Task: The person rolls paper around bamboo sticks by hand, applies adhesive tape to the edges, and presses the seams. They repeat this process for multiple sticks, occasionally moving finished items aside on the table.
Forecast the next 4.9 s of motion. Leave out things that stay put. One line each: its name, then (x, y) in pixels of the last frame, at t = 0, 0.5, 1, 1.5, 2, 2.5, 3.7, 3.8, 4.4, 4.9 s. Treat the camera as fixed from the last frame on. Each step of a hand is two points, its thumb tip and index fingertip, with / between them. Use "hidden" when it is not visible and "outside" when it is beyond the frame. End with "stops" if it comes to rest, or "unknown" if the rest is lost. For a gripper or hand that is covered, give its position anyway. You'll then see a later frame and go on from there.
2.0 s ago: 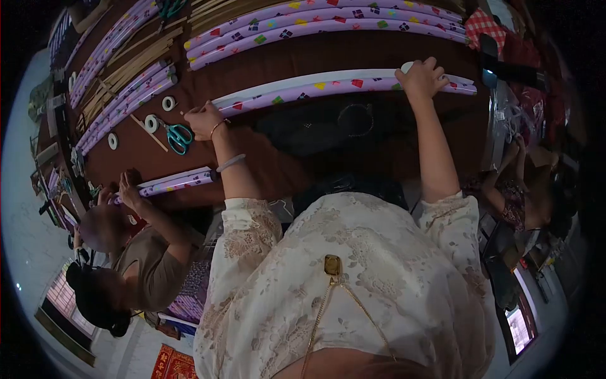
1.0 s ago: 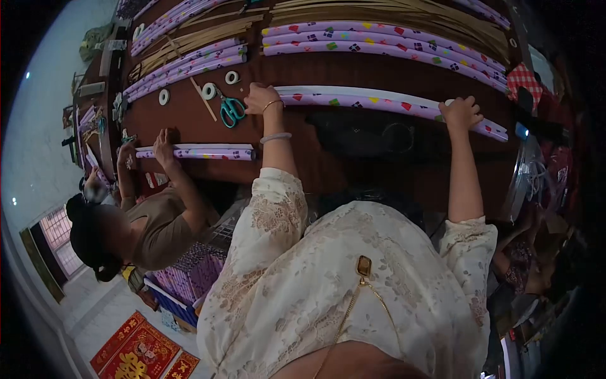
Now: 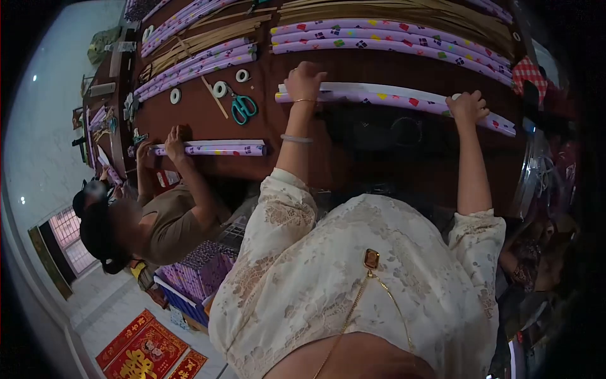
purple patterned wrapping paper roll: (396, 98) (399, 99) (399, 99) (402, 98) (404, 98) (402, 99) (401, 98) (402, 98) (416, 99) (413, 101)
left hand: (322, 74)/(313, 69) (360, 89)/(364, 77) (360, 84)/(365, 76) (368, 77)/(382, 76) (362, 83)/(377, 88) (337, 81)/(351, 85) (305, 62)/(305, 57) (346, 67)/(343, 59) (417, 91)/(413, 83) (414, 94)/(432, 87)

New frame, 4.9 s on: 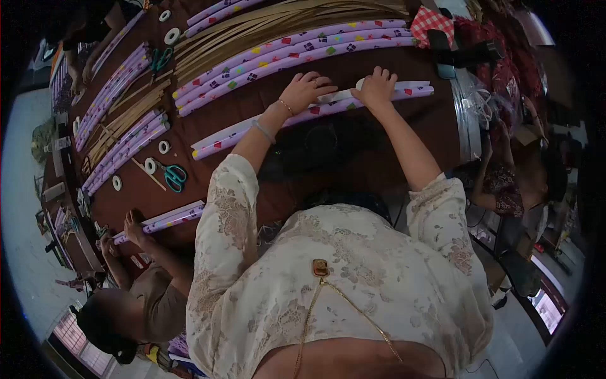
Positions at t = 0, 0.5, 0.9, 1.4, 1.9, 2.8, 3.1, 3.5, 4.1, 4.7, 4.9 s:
purple patterned wrapping paper roll: (320, 107) (320, 113) (324, 110) (336, 109) (333, 111) (341, 107) (342, 106) (343, 108) (343, 108) (342, 108) (347, 109)
white tape roll: (362, 84) (365, 86) (406, 87) (449, 91) (437, 86) (436, 85) (435, 85) (435, 84) (431, 83) hidden hidden
left hand: (318, 101)/(332, 86) (313, 101)/(335, 101) (317, 102)/(335, 97) (316, 103)/(332, 101) (318, 105)/(323, 100) (326, 100)/(332, 99) (326, 101)/(333, 100) (325, 105)/(337, 101) (326, 105)/(337, 101) (347, 95)/(361, 93) (358, 93)/(373, 93)
right hand: (354, 93)/(372, 84) (357, 97)/(377, 84) (405, 83)/(421, 80) (439, 91)/(447, 92) (432, 86)/(443, 84) (430, 85)/(445, 86) (429, 84)/(444, 84) stops

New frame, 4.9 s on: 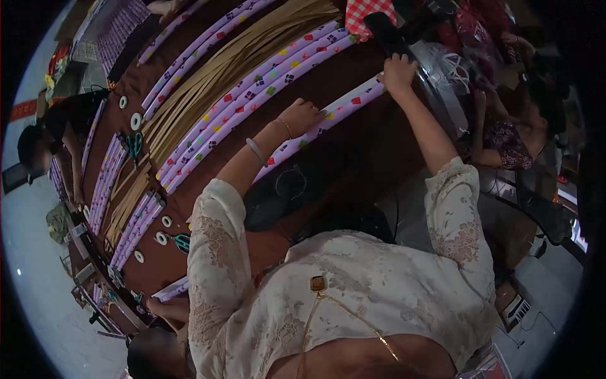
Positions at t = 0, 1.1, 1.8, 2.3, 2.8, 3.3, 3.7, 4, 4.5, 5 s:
purple patterned wrapping paper roll: (305, 137) (343, 118) (348, 113) (344, 116) (345, 116) (287, 142) (287, 141) (320, 128) (293, 140) (281, 145)
white tape roll: hidden (392, 75) (396, 78) (398, 77) (400, 75) (401, 74) (406, 75) (403, 76) (398, 78) (396, 84)
left hand: (309, 119)/(324, 112) (374, 79)/(369, 77) (371, 80)/(369, 80) (372, 80)/(371, 79) (371, 81)/(370, 80) (372, 83)/(370, 81) (371, 81)/(369, 81) (355, 80)/(358, 61) (219, 190)/(214, 180) (229, 198)/(224, 188)
right hand: (383, 77)/(392, 65) (383, 80)/(398, 73) (388, 82)/(396, 71) (385, 83)/(383, 76) (384, 83)/(384, 79) (385, 83)/(382, 78) (386, 82)/(384, 77) (384, 79)/(387, 74) (390, 76)/(400, 55) (389, 80)/(387, 72)

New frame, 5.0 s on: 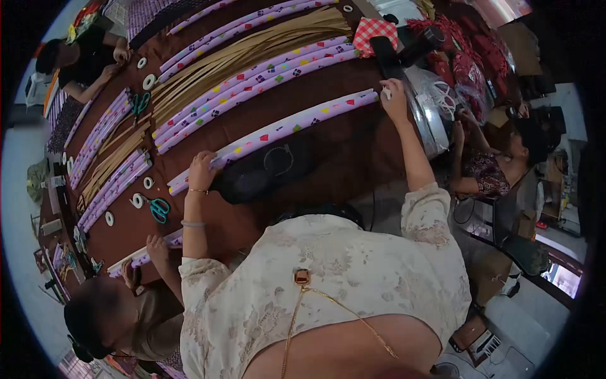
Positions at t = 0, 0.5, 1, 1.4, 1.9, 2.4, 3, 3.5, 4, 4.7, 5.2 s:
purple patterned wrapping paper roll: (276, 131) (271, 133) (271, 135) (272, 135) (272, 134) (273, 133) (265, 135) (274, 134) (264, 137) stops
white tape roll: (387, 93) (391, 97) (391, 97) (391, 97) (391, 97) (401, 96) (403, 104) stops
left hand: (217, 167)/(215, 156) (224, 167)/(221, 160) (227, 168)/(223, 160) (227, 168)/(223, 160) (225, 167)/(223, 160) (229, 163)/(225, 158) (204, 167)/(200, 161) (180, 181)/(176, 177) (184, 181)/(179, 177) stops
right hand: (382, 90)/(382, 82) (357, 113)/(354, 102) (308, 113)/(311, 109) (311, 112)/(311, 110) (353, 91)/(350, 86) (398, 104)/(400, 95) (321, 103)/(319, 99) (202, 164)/(201, 162) (183, 179)/(183, 177) (183, 178)/(185, 173) (339, 86)/(337, 87)

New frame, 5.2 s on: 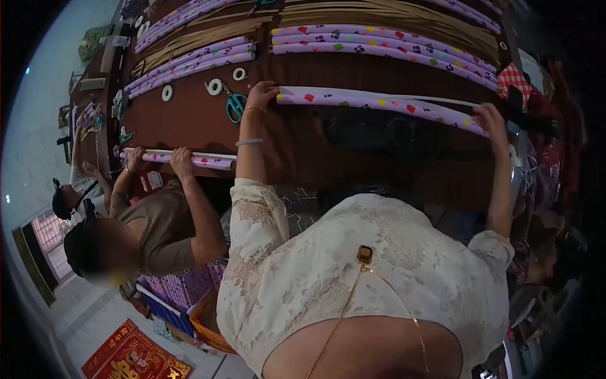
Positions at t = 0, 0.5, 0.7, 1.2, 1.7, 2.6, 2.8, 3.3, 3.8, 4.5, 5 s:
purple patterned wrapping paper roll: (381, 101) (387, 100) (387, 98) (389, 103) (374, 100) (374, 102) (375, 102) (389, 104) (400, 106) (399, 105) (393, 102)
white tape backing strip: (426, 99) (444, 110) (446, 114) (436, 115) (418, 106) (415, 109) (416, 109) (429, 111) (446, 115) (434, 115) (431, 114)
left hand: (278, 90)/(275, 83) (276, 87)/(271, 84) (273, 86)/(270, 82) (272, 85)/(269, 81) (272, 87)/(266, 82) (272, 88)/(270, 81) (274, 89)/(272, 82) (270, 86)/(262, 80) stops
right hand: (481, 107)/(478, 107) (519, 160)/(515, 157) (516, 160)/(513, 156) (492, 135)/(487, 137) (447, 125)/(446, 115) (448, 126)/(448, 116) (449, 126)/(448, 117) (450, 129)/(451, 116) (460, 123)/(460, 119) (450, 127)/(452, 119) (445, 125)/(447, 116)

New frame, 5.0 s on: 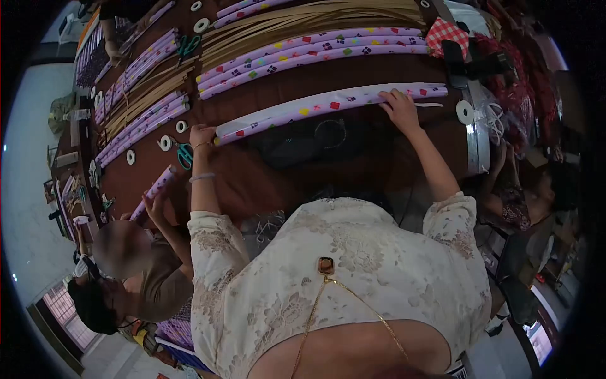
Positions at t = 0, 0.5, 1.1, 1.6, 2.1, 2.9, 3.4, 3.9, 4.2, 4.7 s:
purple patterned wrapping paper roll: (326, 102) (327, 102) (336, 101) (338, 101) (337, 102) (333, 102) (330, 101) (316, 106) stops
white tape backing strip: (365, 99) (369, 92) (540, 144) (532, 124) (505, 125) hidden hidden hidden hidden hidden
left hand: (213, 128)/(206, 126) (213, 128)/(204, 126) (213, 128)/(205, 128) (211, 130)/(201, 127) (211, 130)/(202, 127) (211, 131)/(202, 126) (212, 128)/(196, 120) (225, 128)/(223, 118) (244, 128)/(247, 116) (240, 131)/(243, 125)
right hand: (383, 105)/(382, 95) (395, 98)/(395, 94) (572, 183)/(569, 178) (546, 134)/(543, 130) (497, 126)/(496, 126) (398, 104)/(397, 91) (386, 104)/(385, 91) stops

